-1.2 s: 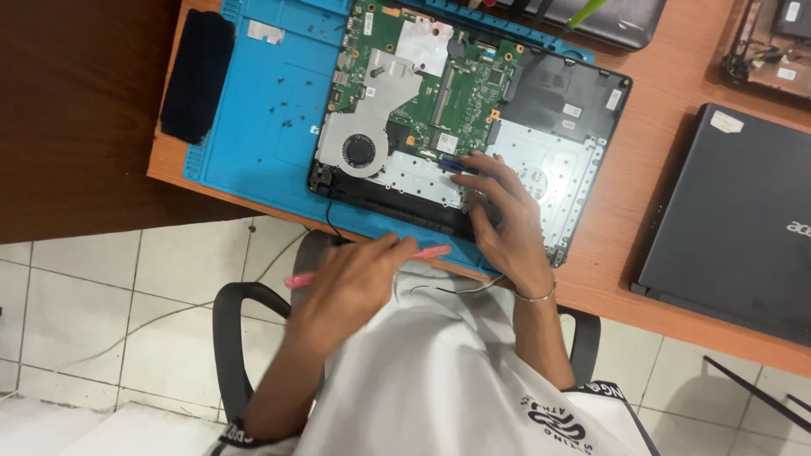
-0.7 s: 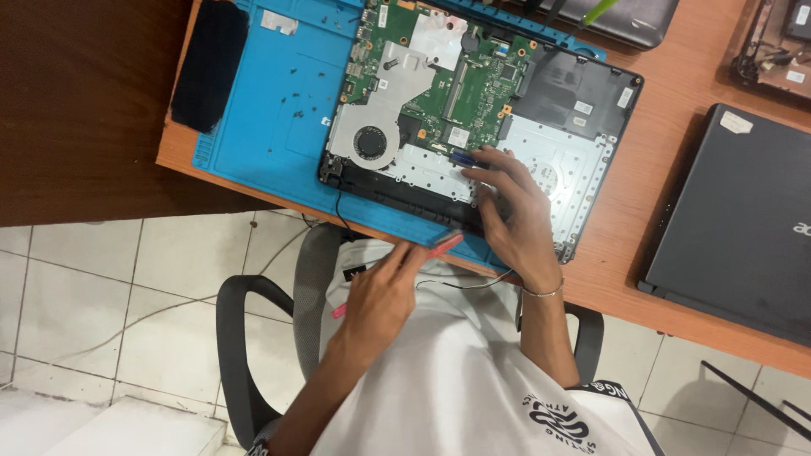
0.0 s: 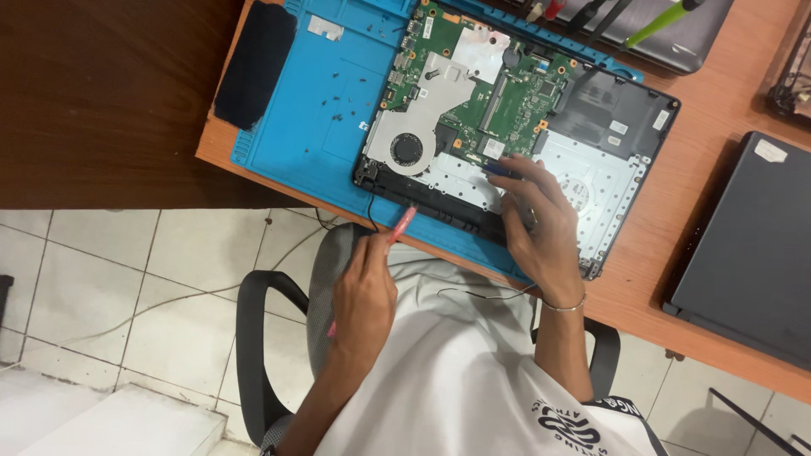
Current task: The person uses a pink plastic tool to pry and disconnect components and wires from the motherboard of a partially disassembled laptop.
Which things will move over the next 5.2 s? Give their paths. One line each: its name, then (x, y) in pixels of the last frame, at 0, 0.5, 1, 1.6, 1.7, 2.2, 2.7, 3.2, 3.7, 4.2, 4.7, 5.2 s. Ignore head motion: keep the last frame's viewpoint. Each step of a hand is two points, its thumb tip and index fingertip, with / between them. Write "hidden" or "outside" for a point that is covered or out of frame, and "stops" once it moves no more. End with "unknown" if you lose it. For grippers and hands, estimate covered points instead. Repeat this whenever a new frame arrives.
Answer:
pink plastic toothbrush: (373, 272) (394, 274) (389, 265) (385, 260) (390, 262) (359, 243) (347, 211) (363, 208) (353, 239) (383, 260) (387, 265) (370, 253)
left hand: (386, 253)/(391, 234) (398, 265)/(402, 234) (403, 248)/(404, 233) (400, 243)/(401, 228) (400, 251)/(401, 230) (375, 232)/(387, 203) (381, 199)/(398, 183) (410, 200)/(403, 203) (416, 216)/(405, 213) (390, 254)/(402, 220) (396, 257)/(402, 231) (387, 241)/(396, 227)
right hand: (513, 201)/(496, 180) (476, 211)/(469, 193) (475, 214)/(468, 196) (476, 214)/(467, 196) (476, 213)/(468, 195) (476, 212)/(468, 196) (477, 211)/(469, 193) (477, 211)/(468, 190) (476, 210)/(469, 189) (476, 207)/(469, 185) (476, 208)/(468, 185) (481, 201)/(469, 182)

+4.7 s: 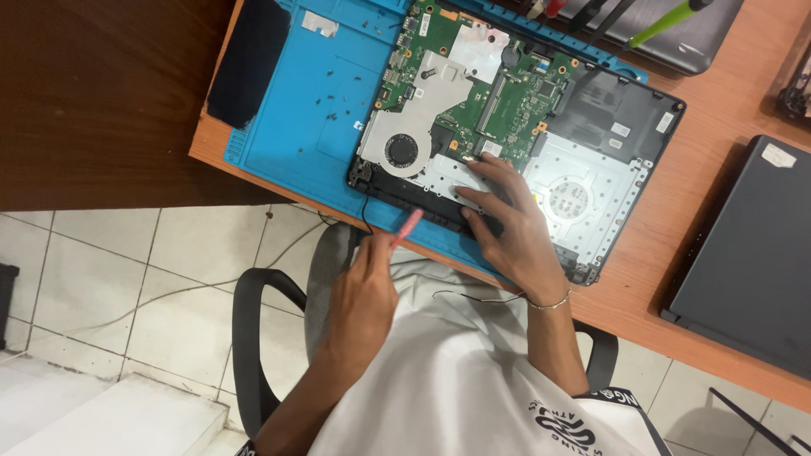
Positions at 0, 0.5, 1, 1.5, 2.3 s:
pink plastic toothbrush: (375, 270) (358, 258) (382, 254) (371, 272) (369, 266)
left hand: (385, 262)/(391, 236) (375, 247)/(384, 232) (407, 244)/(426, 219) (406, 259)/(415, 238) (382, 265)/(389, 244)
right hand: (466, 214)/(457, 191) (471, 208)/(459, 188) (485, 209)/(460, 186) stops

